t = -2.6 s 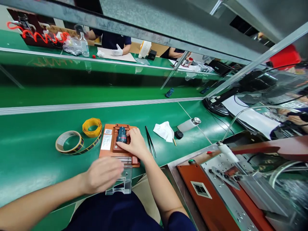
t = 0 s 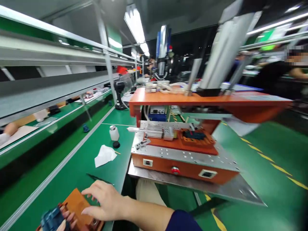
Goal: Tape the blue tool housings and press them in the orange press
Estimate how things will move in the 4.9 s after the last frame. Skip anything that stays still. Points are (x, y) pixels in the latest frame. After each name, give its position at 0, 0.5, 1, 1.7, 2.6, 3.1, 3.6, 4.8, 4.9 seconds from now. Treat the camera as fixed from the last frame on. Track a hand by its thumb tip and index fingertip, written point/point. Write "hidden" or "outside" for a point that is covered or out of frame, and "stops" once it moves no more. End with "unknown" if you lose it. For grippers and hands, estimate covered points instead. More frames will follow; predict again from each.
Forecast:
blue tool housing: (193, 135) (193, 135) (193, 135) (274, 163) (149, 187) (68, 203) outside hidden hidden
right hand: (78, 221)/(81, 195) (182, 158)/(180, 165) (206, 140)/(203, 134) (272, 172)/(277, 162) unknown

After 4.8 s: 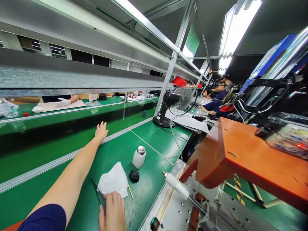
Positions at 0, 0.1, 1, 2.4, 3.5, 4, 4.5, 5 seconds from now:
blue tool housing: hidden hidden (38, 195) outside stops
black tweezers: (98, 191) (98, 191) hidden (97, 194) (98, 191) (95, 182) outside outside
left hand: (110, 129)/(107, 125) (110, 130)/(107, 127) (27, 187)/(43, 174) outside outside outside outside outside
right hand: (104, 208)/(102, 201) (104, 208)/(102, 201) (45, 229)/(53, 200) (96, 208)/(101, 198) (100, 206)/(100, 196) (84, 201)/(87, 192) outside outside

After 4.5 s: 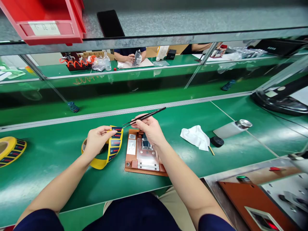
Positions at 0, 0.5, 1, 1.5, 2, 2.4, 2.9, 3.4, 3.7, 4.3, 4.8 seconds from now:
black tweezers: (144, 117) (144, 118) (166, 125) (164, 126) stops
yellow label tape strip with coiled ends: (104, 149) (104, 149) (102, 144) (100, 142) stops
left hand: (117, 131)/(112, 129) (118, 127)/(117, 130) (123, 127)/(115, 122) (145, 175)/(148, 162) (143, 172)/(148, 161) (143, 171)/(148, 161) (143, 171)/(149, 160) (142, 171)/(149, 161) (143, 170)/(149, 161) (146, 170)/(151, 156) (152, 172)/(151, 149)
right hand: (136, 121)/(137, 118) (134, 123)/(136, 122) (158, 131)/(158, 131) (155, 132)/(156, 132) (155, 132)/(156, 132) (155, 132)/(156, 132) stops

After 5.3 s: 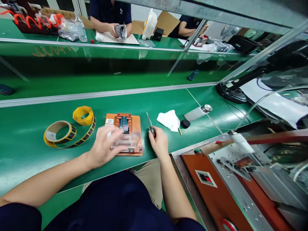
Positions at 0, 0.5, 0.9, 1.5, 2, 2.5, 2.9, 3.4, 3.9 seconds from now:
blue tool housing: (124, 124) (124, 124) (124, 124) (124, 124) (123, 123) (124, 122) (129, 121) (129, 121) (122, 125)
black tweezers: (151, 124) (146, 121) stops
clear hinged jig cover: (125, 140) (121, 167) stops
left hand: (124, 146)/(123, 134) (114, 160)/(118, 155) (122, 148)/(123, 147) (121, 148)/(121, 149) (119, 141)/(120, 138) (126, 116)/(124, 113) (129, 108)/(128, 104) (127, 109)/(128, 107) (124, 107)/(124, 116)
right hand: (151, 130)/(151, 128) (136, 131)/(130, 127) (131, 131)/(125, 129) (127, 132)/(121, 129) (120, 132)/(127, 126) (119, 135)/(126, 121) (130, 129)/(134, 120) (129, 123)/(131, 126) (129, 118)/(118, 130)

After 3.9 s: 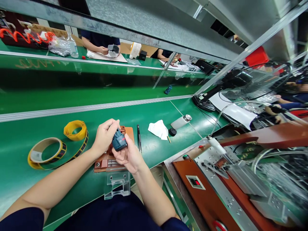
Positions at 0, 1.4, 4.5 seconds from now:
blue tool housing: (118, 139) (132, 133) (177, 188)
left hand: (120, 121)/(120, 130) (132, 136)/(132, 125) (172, 190)/(185, 186)
right hand: (125, 132)/(114, 144) (128, 144)/(135, 129) outside

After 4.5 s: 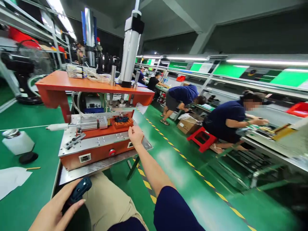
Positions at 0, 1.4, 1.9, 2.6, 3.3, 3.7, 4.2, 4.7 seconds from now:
blue tool housing: (122, 119) (149, 130) outside hidden hidden hidden hidden hidden
blue tool housing: (79, 191) (123, 120) (123, 120) hidden hidden hidden hidden hidden
left hand: (77, 201)/(78, 181) (103, 126)/(95, 120) (68, 150)/(68, 145) unknown
right hand: (130, 127)/(131, 133) (149, 131)/(146, 131) unknown

